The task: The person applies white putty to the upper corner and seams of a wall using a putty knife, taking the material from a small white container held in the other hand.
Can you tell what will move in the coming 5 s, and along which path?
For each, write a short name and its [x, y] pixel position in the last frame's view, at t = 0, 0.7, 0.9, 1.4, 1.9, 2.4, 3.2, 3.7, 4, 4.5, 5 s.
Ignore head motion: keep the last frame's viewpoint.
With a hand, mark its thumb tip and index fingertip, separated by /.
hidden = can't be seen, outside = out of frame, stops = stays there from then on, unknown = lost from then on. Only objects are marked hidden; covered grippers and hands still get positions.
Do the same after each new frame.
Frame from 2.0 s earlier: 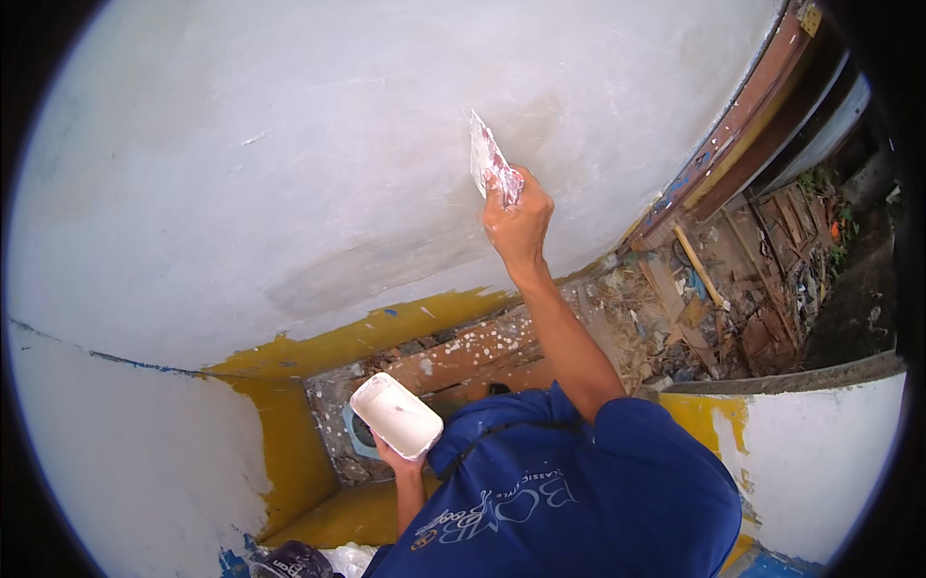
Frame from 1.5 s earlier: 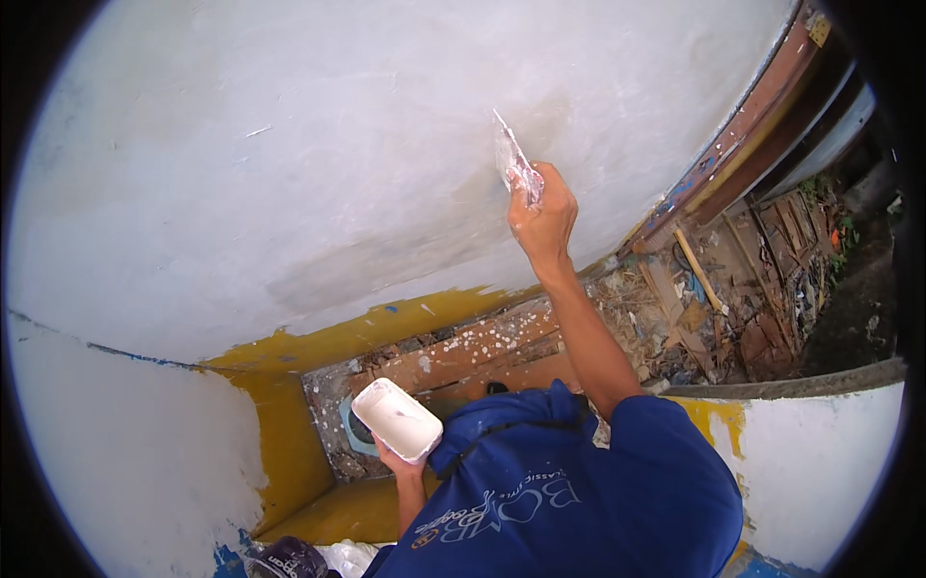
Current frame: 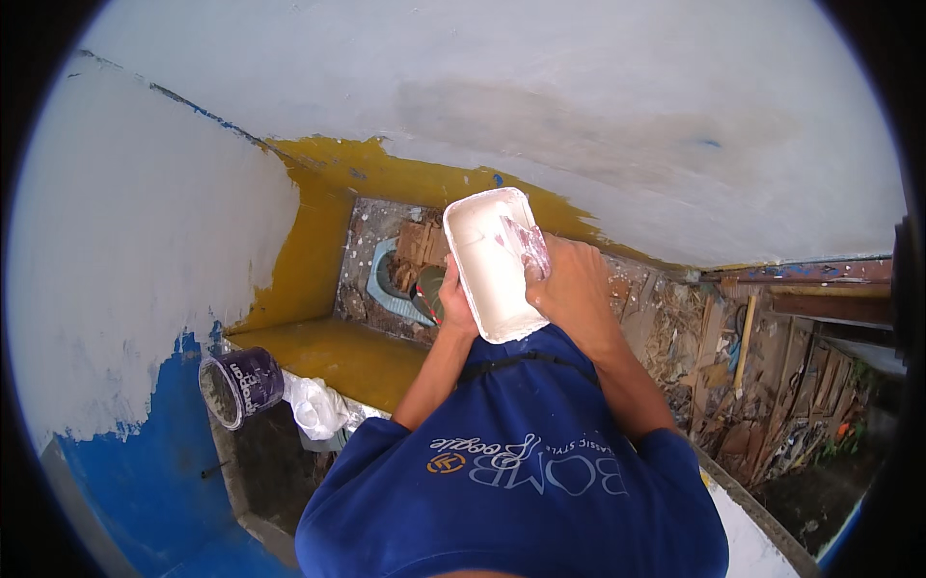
red putty scraper coated in white: [525, 247] [507, 262] [510, 266] [596, 259] [707, 212] [738, 158] [699, 187] [776, 162] [747, 208] [805, 215] [698, 159]
white rectangular putty container: [496, 264] [500, 265] [508, 265] [542, 260] [527, 270] [514, 266] [495, 272] [500, 272] [489, 272] stops
left hand: [447, 255]/[485, 235] [457, 267]/[485, 242] [465, 262]/[493, 241] [497, 252]/[525, 238] [489, 258]/[518, 247] [477, 256]/[504, 244] [461, 261]/[488, 248] [464, 263]/[494, 252] [452, 265]/[478, 251] stops
right hand: [533, 264]/[542, 256] [517, 285]/[524, 273] [523, 283]/[528, 271] [581, 261]/[575, 256] [726, 222]/[717, 214] [763, 156]/[754, 155] [712, 194]/[703, 193] [789, 180]/[777, 170] [765, 212]/[758, 209] [809, 224]/[800, 224] [679, 174]/[688, 170]

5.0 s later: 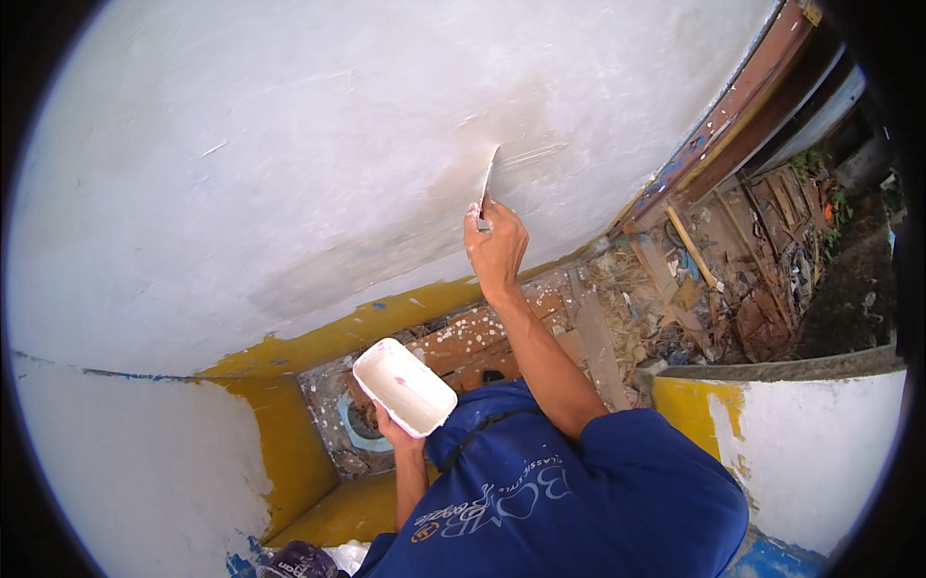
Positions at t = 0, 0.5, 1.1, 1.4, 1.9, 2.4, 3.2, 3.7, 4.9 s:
red putty scraper coated in white: [486, 185] [512, 148] [511, 203] [509, 173] [517, 189] [530, 214] [492, 136] [511, 189] [481, 220]
right hand: [478, 212]/[485, 202] [533, 131]/[528, 137] [519, 207]/[518, 206] [520, 167]/[518, 168] [531, 181]/[527, 183] [538, 206]/[536, 205] [515, 123]/[511, 127] [521, 179]/[517, 180] [507, 214]/[502, 211]

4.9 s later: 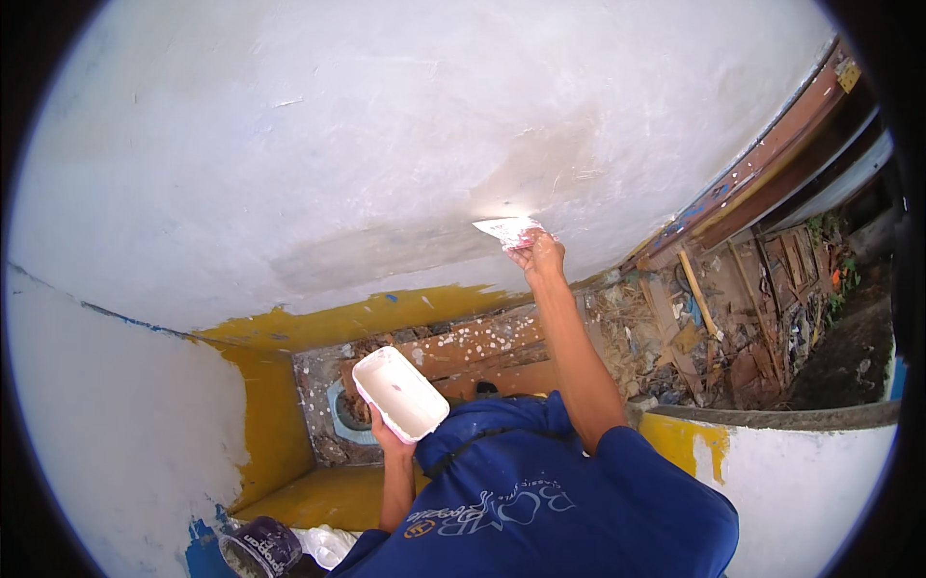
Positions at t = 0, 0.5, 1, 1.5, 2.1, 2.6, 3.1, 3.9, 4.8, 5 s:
red putty scraper coated in white: [511, 231] [581, 207] [573, 214] [595, 166] [576, 161] [528, 233] [591, 190] [555, 232] [510, 226] [522, 138]
right hand: [537, 229]/[532, 225] [593, 205]/[590, 203] [577, 216]/[574, 222] [610, 172]/[602, 170] [586, 156]/[579, 159] [539, 230]/[536, 228] [600, 195]/[595, 189] [563, 229]/[559, 229] [521, 226]/[518, 226] [550, 140]/[542, 142]

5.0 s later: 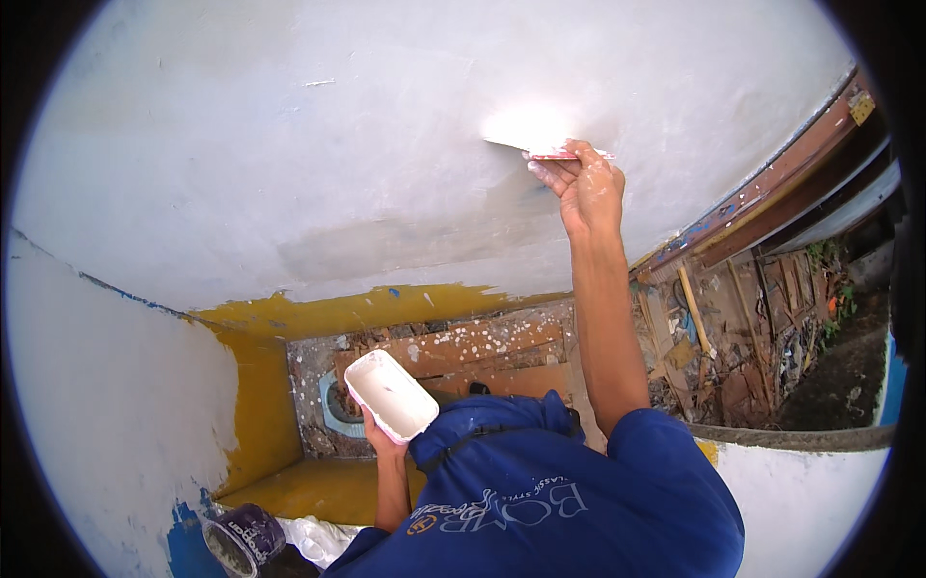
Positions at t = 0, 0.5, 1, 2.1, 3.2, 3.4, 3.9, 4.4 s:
red putty scraper coated in white: [544, 142] [536, 233] [590, 192] [607, 168] [561, 244] [499, 243] [485, 235] [469, 212]
right hand: [572, 146]/[564, 147] [538, 234]/[535, 235] [601, 199]/[594, 194] [631, 175]/[624, 169] [571, 246]/[564, 246] [506, 247]/[499, 248] [487, 236]/[479, 235] [474, 218]/[473, 244]

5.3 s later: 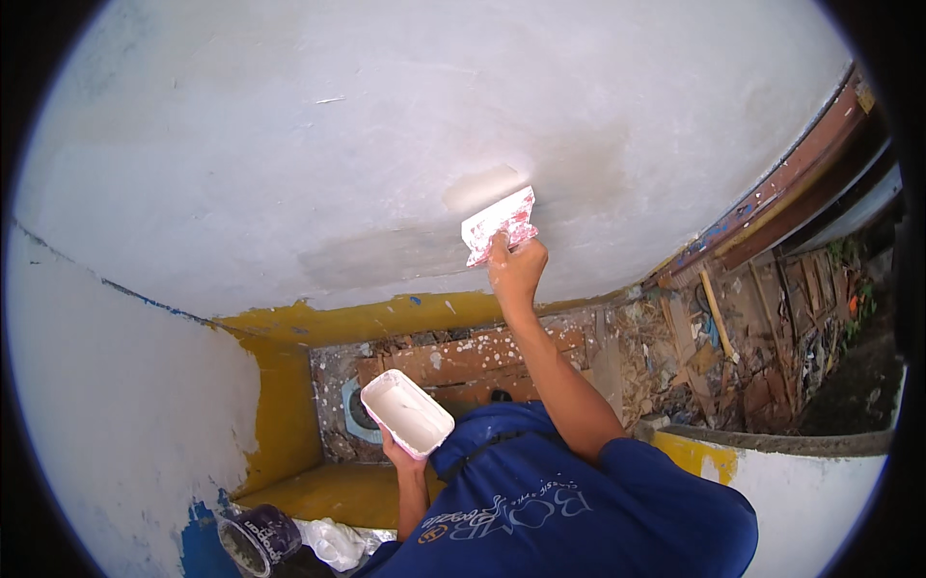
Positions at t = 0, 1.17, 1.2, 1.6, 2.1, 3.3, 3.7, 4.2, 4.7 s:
red putty scraper coated in white: [499, 225] [538, 207] [540, 201] [456, 231] [490, 159] [534, 121] [536, 220] [526, 211] [561, 169]
right hand: [496, 234]/[494, 254] [523, 230]/[528, 233] [517, 223]/[524, 222] [451, 249]/[456, 238] [501, 175]/[494, 171] [574, 117]/[562, 118] [545, 215]/[537, 213] [536, 211]/[528, 207] [567, 178]/[556, 173]

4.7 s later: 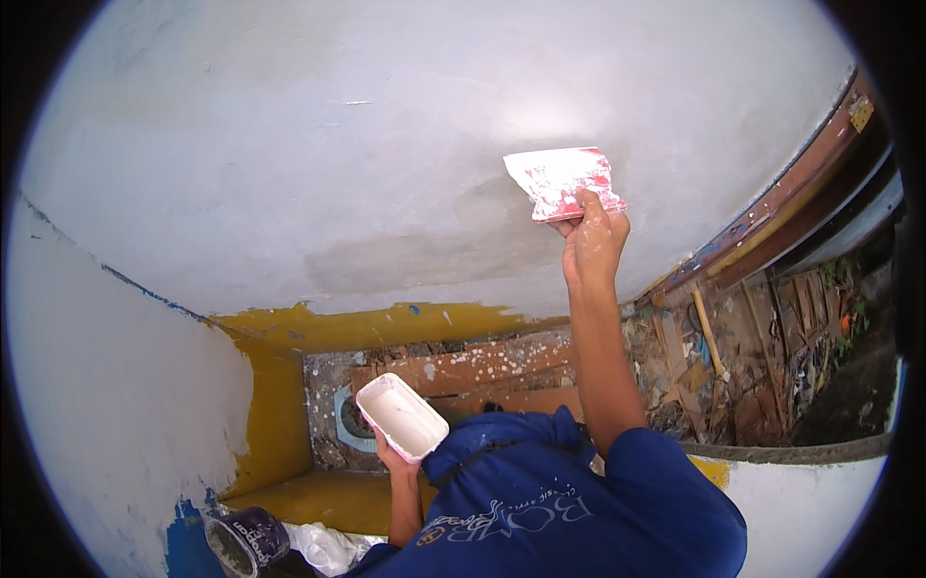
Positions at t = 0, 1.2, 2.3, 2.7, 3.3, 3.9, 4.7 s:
red putty scraper coated in white: [566, 184] [535, 167] [467, 353] [506, 314] [564, 248] [615, 204] [602, 204]
white rectangular putty container: [402, 418] [401, 421] [418, 398] [419, 407] [404, 424] [408, 423] [402, 430]
left hand: [374, 426]/[390, 406] [372, 428]/[388, 409] [384, 403]/[402, 379] [383, 415]/[401, 389] [374, 431]/[391, 408] [380, 430]/[397, 408] unknown
right hand: [571, 192]/[561, 187] [543, 185]/[533, 181] [471, 352]/[478, 353] [518, 313]/[514, 313] [574, 254]/[571, 252] [622, 218]/[618, 228] [591, 224]/[599, 210]

